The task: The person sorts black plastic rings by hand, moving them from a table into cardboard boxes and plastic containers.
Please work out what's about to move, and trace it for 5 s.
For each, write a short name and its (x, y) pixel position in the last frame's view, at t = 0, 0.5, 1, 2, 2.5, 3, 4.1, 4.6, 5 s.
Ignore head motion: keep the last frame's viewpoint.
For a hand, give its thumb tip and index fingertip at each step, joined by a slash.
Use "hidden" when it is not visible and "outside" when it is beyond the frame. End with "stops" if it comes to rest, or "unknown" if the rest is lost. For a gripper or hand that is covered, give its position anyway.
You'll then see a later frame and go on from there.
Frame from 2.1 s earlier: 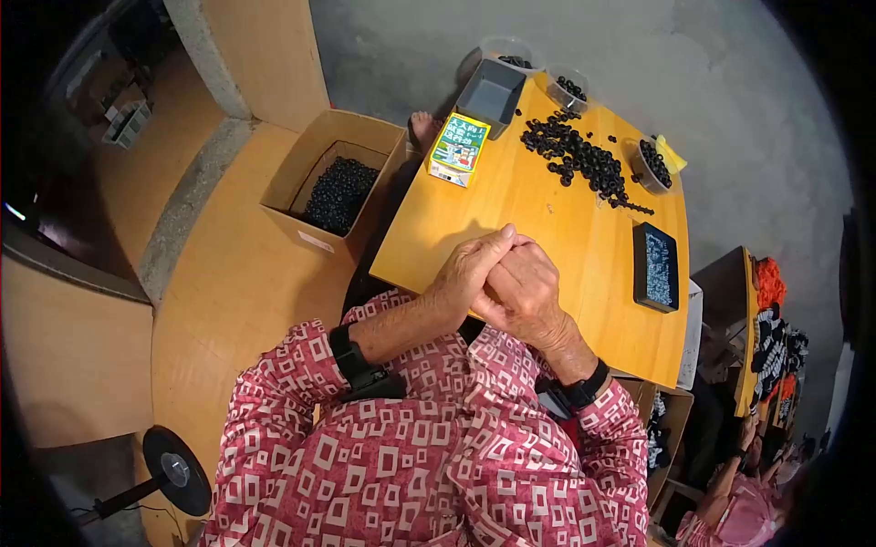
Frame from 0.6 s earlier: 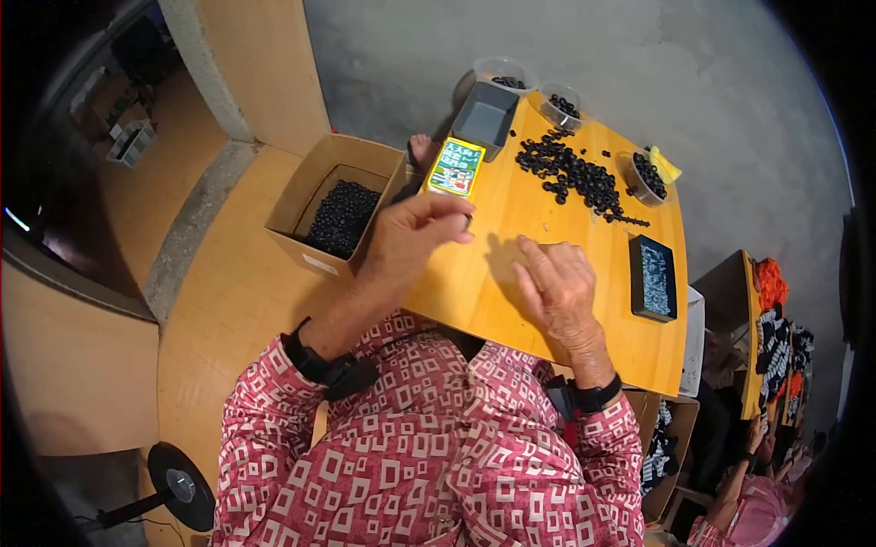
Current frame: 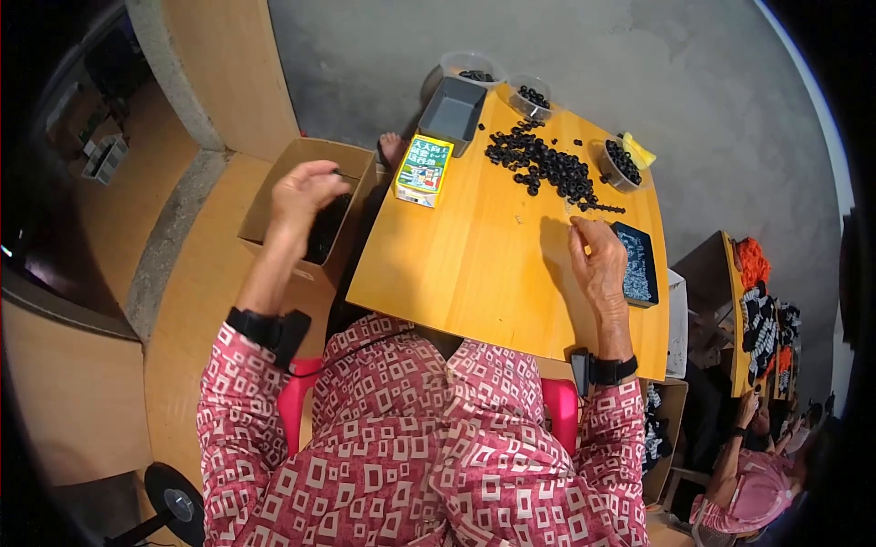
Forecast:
black plastic ring housing: hidden (530, 173) (493, 229) (479, 277) (483, 277) (486, 271) (474, 267) (481, 271) (488, 279)
tiny metal spring: (519, 219) (519, 219) (519, 219) (519, 219) (519, 219) (519, 219) (508, 256) (500, 278) (496, 279)
left hand: (335, 179)/(333, 166) (366, 188)/(373, 176) (464, 241)/(471, 237) (473, 270)/(475, 265) (472, 272)/(477, 266) (474, 269)/(480, 275) (469, 266)/(474, 260) (475, 267)/(480, 266) (482, 277)/(489, 271)
right hand: (576, 231)/(577, 222) (529, 182)/(537, 174) (497, 242)/(497, 211) (488, 289)/(489, 269) (486, 288)/(491, 267) (488, 284)/(497, 267) (527, 222)/(530, 219) (512, 282)/(513, 275) (505, 290)/(507, 280)

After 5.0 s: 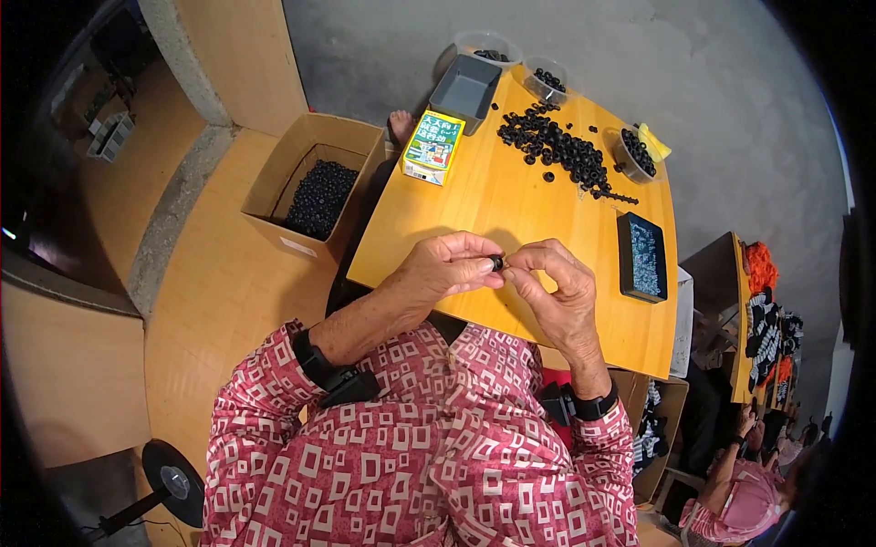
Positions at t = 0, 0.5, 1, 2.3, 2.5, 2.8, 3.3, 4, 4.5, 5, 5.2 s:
black plastic ring housing: (495, 263) (495, 265) (496, 263) (485, 257) (484, 258) (484, 258) (483, 259) (480, 242) (489, 245) stops
black plastic ring: (549, 176) (549, 176) (549, 176) (549, 176) (549, 176) (549, 176) (549, 176) (532, 209) (507, 245) stops
left hand: (489, 260)/(496, 254) (490, 268)/(497, 258) (488, 260)/(495, 257) (480, 255)/(485, 252) (481, 256)/(484, 252) (480, 257)/(484, 253) (479, 256)/(483, 253) (476, 242)/(482, 239) (481, 243)/(489, 238) stops
right hand: (513, 275)/(515, 264) (504, 280)/(510, 267) (512, 279)/(519, 265) (598, 186)/(601, 183) (580, 196)/(585, 193) (580, 204)/(582, 202) (584, 195)/(585, 193) (535, 219)/(537, 206) (511, 263)/(514, 240) stops

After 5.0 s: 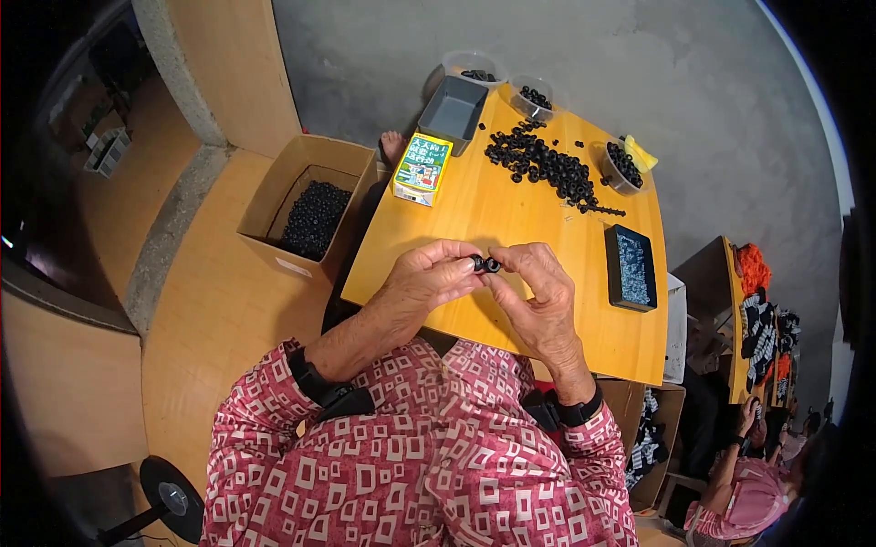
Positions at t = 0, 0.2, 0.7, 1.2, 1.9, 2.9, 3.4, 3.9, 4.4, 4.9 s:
black plastic ring housing: (476, 263) (477, 264) (479, 269) (480, 269) (471, 265) (471, 262) (466, 259) (460, 248) (468, 252) (471, 258)
black plastic ring: (491, 265) (489, 268) (487, 272) (491, 269) (541, 217) (560, 205) stops
small black plastic plunger: hidden hidden hidden hidden hidden hidden (489, 193) (472, 251) (478, 254) (481, 261)
left hand: (468, 261)/(476, 255) (468, 262)/(477, 256) (470, 266)/(478, 263) (470, 265)/(482, 261) (464, 264)/(472, 260) (465, 259)/(472, 257) (460, 257)/(468, 253) (453, 248)/(460, 242) (459, 253)/(467, 246) (462, 256)/(470, 251)
right hand: (494, 282)/(498, 257) (493, 282)/(495, 258) (491, 283)/(498, 265) (493, 286)/(499, 263) (542, 223)/(545, 215) (497, 175)/(496, 171) (491, 196)/(492, 190) (477, 260)/(474, 241) (488, 263)/(490, 250) (485, 272)/(489, 255)

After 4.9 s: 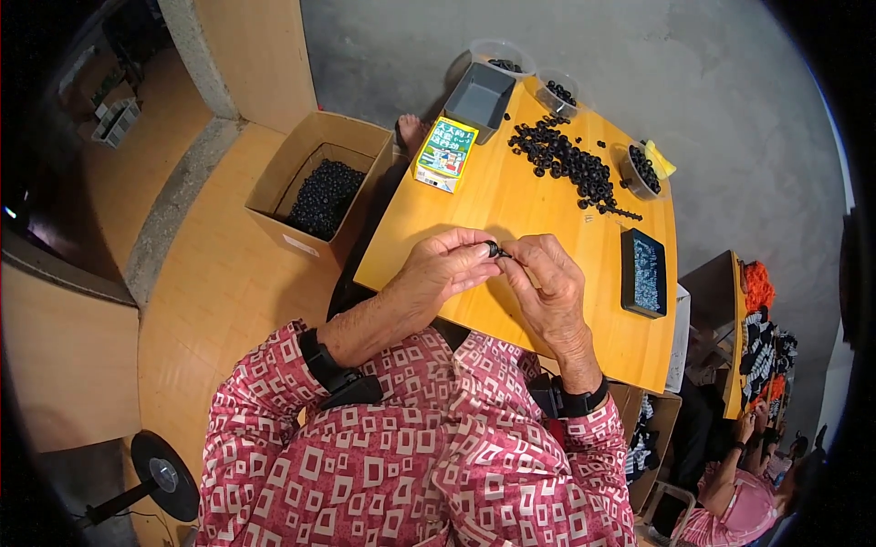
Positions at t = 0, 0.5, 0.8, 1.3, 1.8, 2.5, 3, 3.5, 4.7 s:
black plastic ring housing: (491, 249) (490, 245) (490, 244) (486, 240) (488, 240) (490, 245) (502, 259) (507, 264) (506, 267)
small black plastic plunger: (502, 253) (499, 252) (501, 253) (487, 254) (484, 257) (508, 260) (527, 263) hidden (517, 267)
left hand: (483, 246)/(489, 242) (479, 244)/(486, 238) (480, 242)/(487, 236) (479, 241)/(485, 235) (480, 241)/(486, 235) (481, 246)/(489, 240) (494, 258)/(503, 253) (498, 266)/(506, 259) (499, 269)/(506, 260)
right hand: (505, 264)/(511, 248) (503, 262)/(509, 249) (504, 262)/(510, 248) (492, 265)/(498, 253) (489, 269)/(496, 256) (489, 274)/(495, 262) (529, 271)/(536, 259) unknown

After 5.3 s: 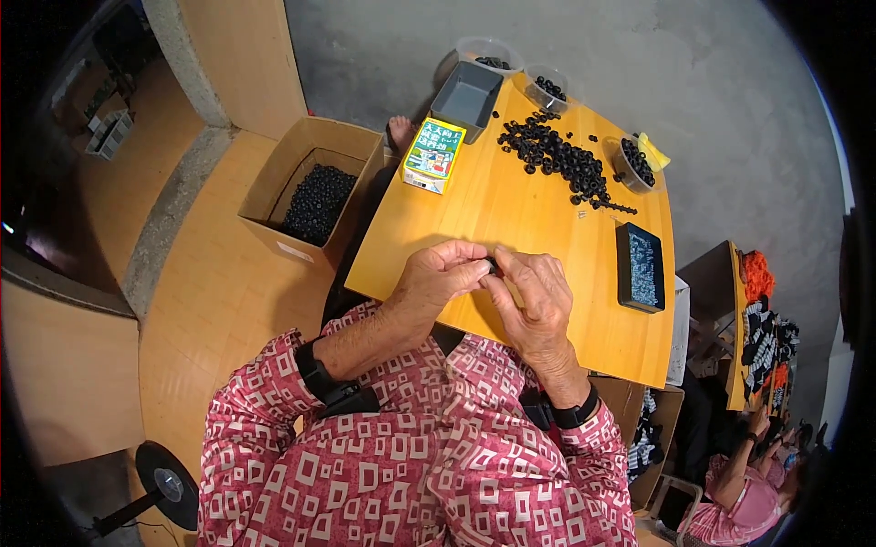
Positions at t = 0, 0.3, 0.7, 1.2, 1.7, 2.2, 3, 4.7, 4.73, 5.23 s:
left hand: (480, 263)/(488, 255) (482, 268)/(490, 257) (485, 268)/(494, 262) (484, 266)/(491, 264) (482, 269)/(484, 263) (482, 277)/(479, 258) (482, 276)/(481, 268) (485, 286)/(481, 286) stops
right hand: (491, 277)/(501, 252) (488, 279)/(499, 252) (486, 281)/(496, 255) (484, 280)/(496, 250) (482, 281)/(496, 260) (486, 286)/(504, 279) (485, 286)/(505, 283) (488, 289)/(511, 290) stops

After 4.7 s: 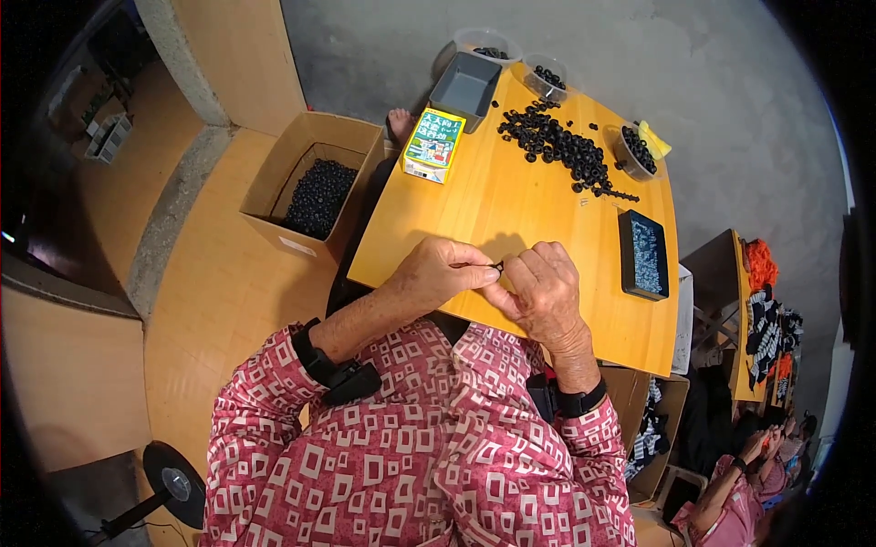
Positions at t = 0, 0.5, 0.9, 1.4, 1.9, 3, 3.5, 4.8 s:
black plastic ring housing: (497, 267) (496, 270) (478, 271) (480, 268) (487, 245) hidden (565, 186) (494, 257)
left hand: (488, 275)/(485, 276) (490, 278)/(485, 281) (490, 227)/(508, 239) (475, 217)/(508, 239) (481, 251)/(485, 233) (486, 244)/(495, 240) (482, 256)/(486, 257) (484, 248)/(489, 232)
right hand: (491, 278)/(515, 279) (491, 280)/(512, 282) (474, 269)/(492, 271) (471, 271)/(489, 270) (481, 262)/(499, 255) (544, 229)/(549, 227) (565, 189)/(571, 184) (497, 268)/(505, 250)

